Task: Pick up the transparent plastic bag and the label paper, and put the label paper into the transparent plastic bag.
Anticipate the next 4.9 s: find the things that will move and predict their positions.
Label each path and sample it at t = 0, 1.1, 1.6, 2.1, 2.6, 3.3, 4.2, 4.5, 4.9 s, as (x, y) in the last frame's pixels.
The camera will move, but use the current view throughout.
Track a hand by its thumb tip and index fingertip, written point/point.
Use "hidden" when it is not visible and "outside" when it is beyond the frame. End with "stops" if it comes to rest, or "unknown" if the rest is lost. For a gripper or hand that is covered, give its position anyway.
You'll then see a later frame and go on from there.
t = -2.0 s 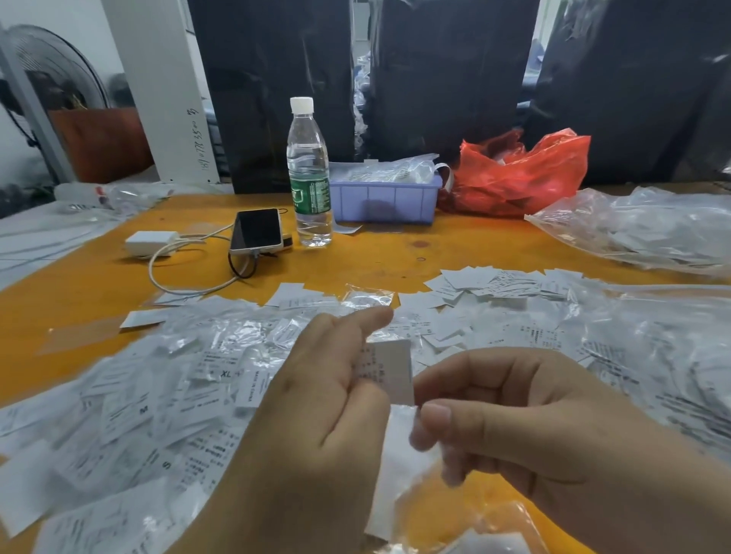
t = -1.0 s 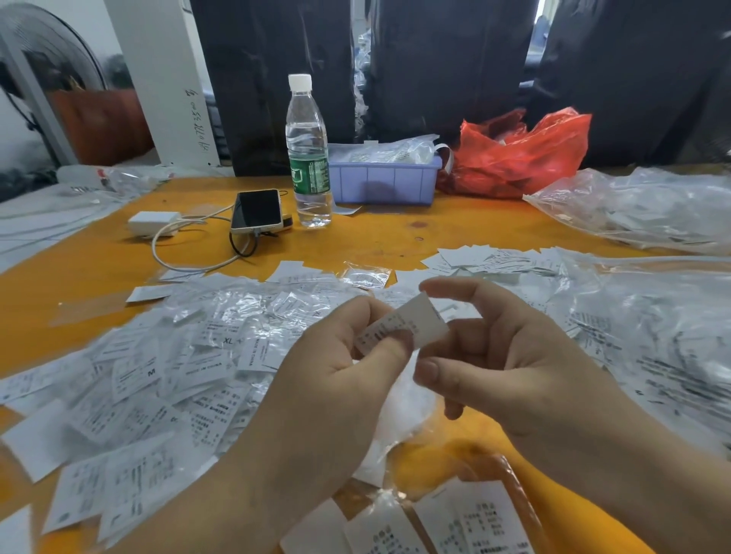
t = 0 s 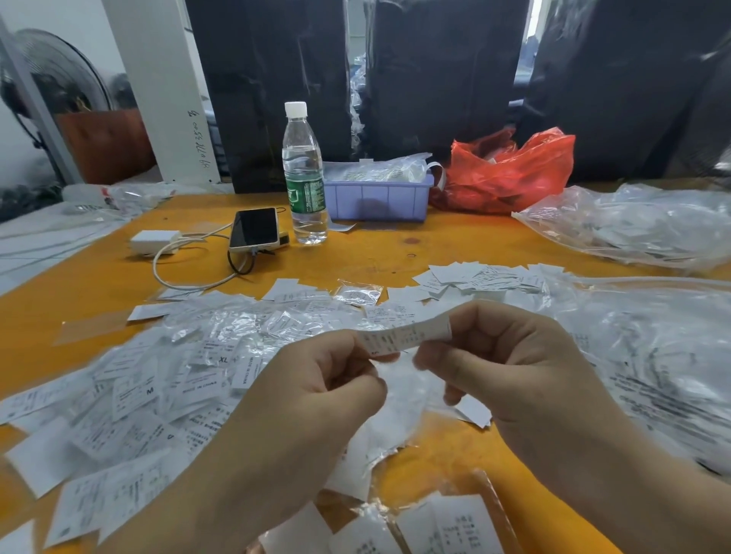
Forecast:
white size S label: (405, 336) (426, 331) (446, 320) (427, 343) (412, 370) (390, 379) (362, 378) (368, 385) (379, 376)
small transparent plastic bag: (405, 377) (370, 332) (376, 335) (374, 338) (369, 361) (379, 376) (369, 375) (375, 382) (382, 372)
left hand: (385, 385)/(406, 356) (380, 343)/(388, 353) (380, 352)/(384, 360) (381, 348)/(388, 359) (380, 350)/(385, 366) (400, 377)/(399, 361) (403, 370)/(397, 364) (404, 374)/(401, 369) (378, 361)/(388, 359)
right hand: (414, 357)/(411, 350) (419, 353)/(436, 281) (440, 331)/(440, 333) (432, 361)/(417, 345) (423, 386)/(399, 377) (426, 377)/(417, 356) (400, 417)/(395, 383) (411, 392)/(401, 384) (444, 351)/(433, 351)

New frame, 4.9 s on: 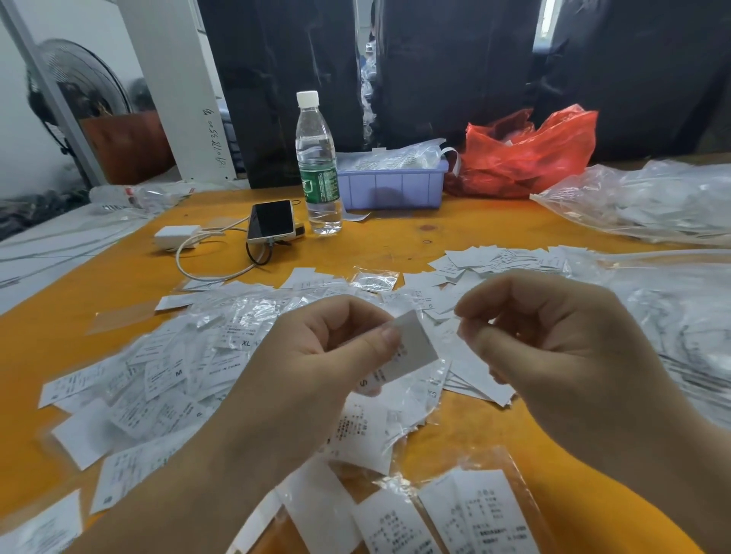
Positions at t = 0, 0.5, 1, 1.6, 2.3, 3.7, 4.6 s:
white size L label: hidden hidden hidden (451, 357) (405, 366) outside outside
left hand: (396, 337)/(406, 335) (354, 335)/(343, 301) (406, 382)/(393, 359) (449, 378)/(437, 323) (423, 347)/(416, 340) outside (729, 398)/(728, 420)
right hand: (462, 327)/(451, 326) (437, 363)/(427, 312) (459, 353)/(426, 319) (453, 334)/(445, 296) (414, 379)/(425, 394) outside outside

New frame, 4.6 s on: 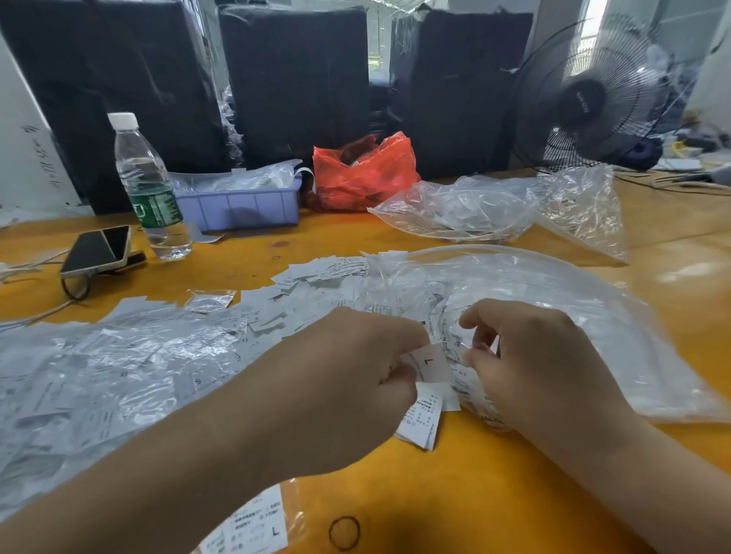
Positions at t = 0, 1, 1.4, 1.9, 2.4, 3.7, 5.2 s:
white size L label: (425, 364) (148, 343) (156, 354) (153, 373) (156, 360) (187, 360) (218, 370)
small transparent plastic bag: hidden (159, 361) (169, 378) (188, 401) (172, 388) (138, 350) (152, 340)
left hand: (411, 357)/(419, 373) (179, 353)/(159, 290) (178, 370)/(184, 307) (176, 390)/(190, 300) (151, 357)/(173, 363) (139, 329)/(162, 324) (163, 352)/(180, 359)
right hand: (467, 353)/(454, 325) (137, 343)/(153, 339) (154, 379)/(171, 340) (147, 400)/(158, 357) (147, 378)/(183, 380) (170, 359)/(165, 347) (190, 363)/(185, 372)

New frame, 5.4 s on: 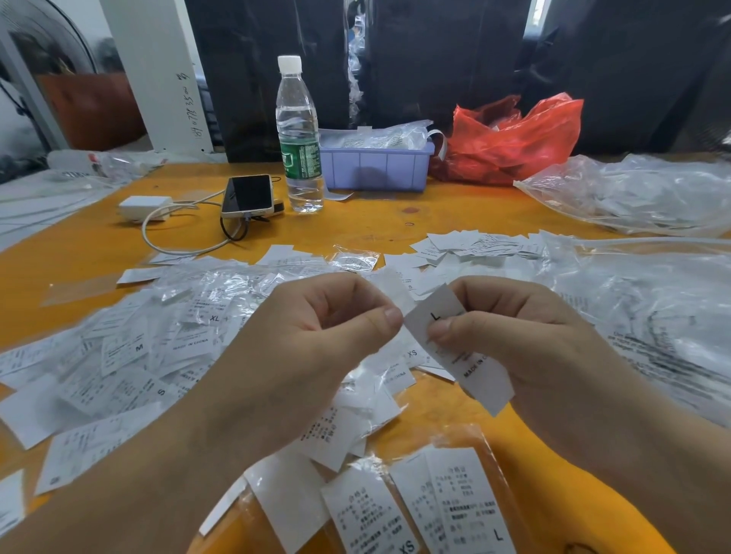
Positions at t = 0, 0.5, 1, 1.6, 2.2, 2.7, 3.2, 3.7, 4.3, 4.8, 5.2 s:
white size L label: (459, 348) (467, 337) (472, 347) (463, 357) (451, 314) (462, 304) (454, 312) (448, 338) (463, 334) (478, 349) (474, 359)
small transparent plastic bag: (385, 295) (395, 301) (394, 302) (394, 311) (382, 298) (379, 292) (380, 299) (377, 314) (362, 321) (373, 342) (380, 348)
left hand: (403, 312)/(411, 319) (418, 323)/(413, 334) (416, 329)/(420, 336) (417, 334)/(432, 347) (422, 323)/(421, 332) (409, 317)/(415, 323) (420, 327)/(411, 334) (430, 341)/(411, 340) (432, 346)/(390, 344) (443, 385)/(406, 365) (450, 399)/(420, 366)
right hand: (436, 338)/(424, 351) (447, 327)/(440, 340) (445, 337)/(446, 350) (438, 346)/(433, 359) (423, 329)/(412, 310) (440, 311)/(425, 293) (422, 345)/(418, 315) (428, 333)/(396, 323) (445, 336)/(423, 338) (440, 363)/(447, 367) (442, 349)/(444, 368)

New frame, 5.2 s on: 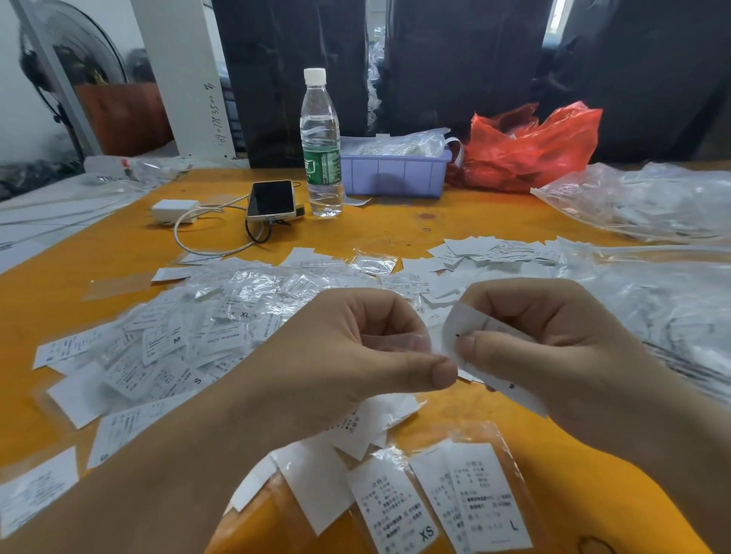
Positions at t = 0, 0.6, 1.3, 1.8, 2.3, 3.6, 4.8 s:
white size L label: (493, 356) (479, 339) (475, 348) (489, 335) (456, 372) (444, 382) (464, 356)
small transparent plastic bag: (405, 343) (397, 311) (397, 318) (405, 310) (376, 285) (374, 280) (389, 296)
left hand: (471, 390)/(442, 361) (457, 347)/(430, 338) (450, 350)/(437, 339) (435, 331)/(439, 316) (394, 297)/(384, 285) (412, 305)/(384, 279) (408, 299)/(394, 275)
right hand: (463, 346)/(464, 364) (451, 337)/(440, 334) (442, 338)/(428, 344) (464, 319)/(453, 329) (427, 355)/(421, 368) (410, 370)/(412, 388) (438, 343)/(425, 352)

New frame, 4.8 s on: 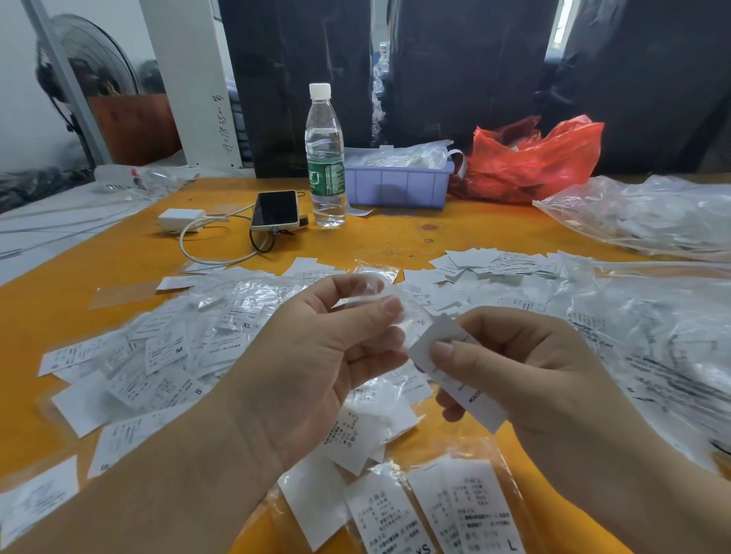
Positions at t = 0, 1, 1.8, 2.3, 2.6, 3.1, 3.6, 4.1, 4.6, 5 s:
white size L label: (461, 372) (465, 365) (472, 365) (481, 370) (482, 377) (485, 390) (480, 373) (476, 392) (476, 410) (469, 409)
small transparent plastic bag: (388, 311) (374, 299) (406, 368) (418, 356) (423, 341) (424, 343) (425, 332) (417, 331) (423, 336) (413, 327)
left hand: (406, 314)/(393, 289) (418, 316)/(420, 295) (447, 387)/(436, 384) (428, 368)/(424, 403) (439, 344)/(437, 394) (434, 351)/(416, 380) (432, 336)/(435, 350) (419, 325)/(429, 361) (433, 339)/(435, 367) (422, 328)/(422, 353)
right hand: (436, 359)/(423, 368) (446, 351)/(422, 350) (448, 343)/(422, 346) (437, 363)/(426, 347) (437, 364)/(424, 349) (441, 395)/(421, 338) (440, 373)/(423, 348) (430, 396)/(414, 354) (435, 426)/(406, 344) (437, 433)/(408, 322)

